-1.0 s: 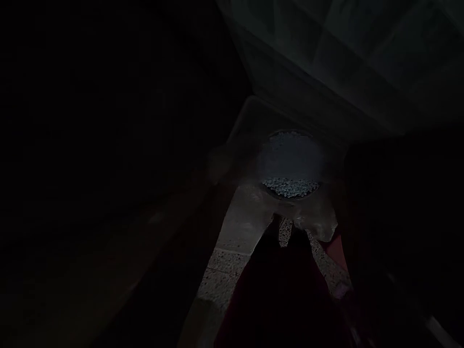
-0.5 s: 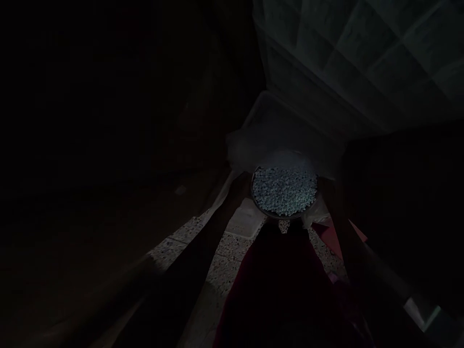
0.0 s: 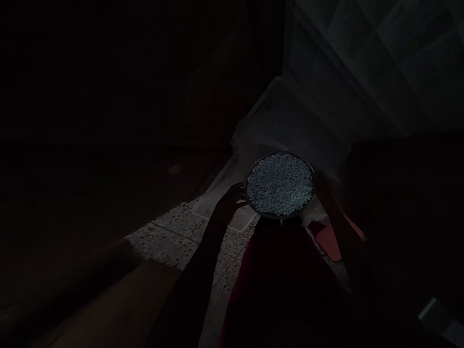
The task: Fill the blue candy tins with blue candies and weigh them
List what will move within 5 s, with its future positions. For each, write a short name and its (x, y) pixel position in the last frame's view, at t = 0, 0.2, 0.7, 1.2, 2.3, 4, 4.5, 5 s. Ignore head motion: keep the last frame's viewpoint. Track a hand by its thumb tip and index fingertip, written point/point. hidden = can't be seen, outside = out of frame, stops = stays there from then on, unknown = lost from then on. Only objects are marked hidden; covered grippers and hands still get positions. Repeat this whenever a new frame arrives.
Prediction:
round metal bowl with red outside: (280, 186) (278, 192) (258, 220) (239, 193) (207, 265) hidden hidden hidden
left hand: (245, 194)/(243, 187) (247, 195)/(241, 195) (217, 247)/(210, 245) (204, 225)/(199, 225) (182, 292)/(183, 289) unknown
right hand: (312, 175)/(308, 174) (312, 180)/(307, 179) (297, 183)/(305, 152) (268, 153)/(271, 143) (235, 230)/(236, 231) unknown

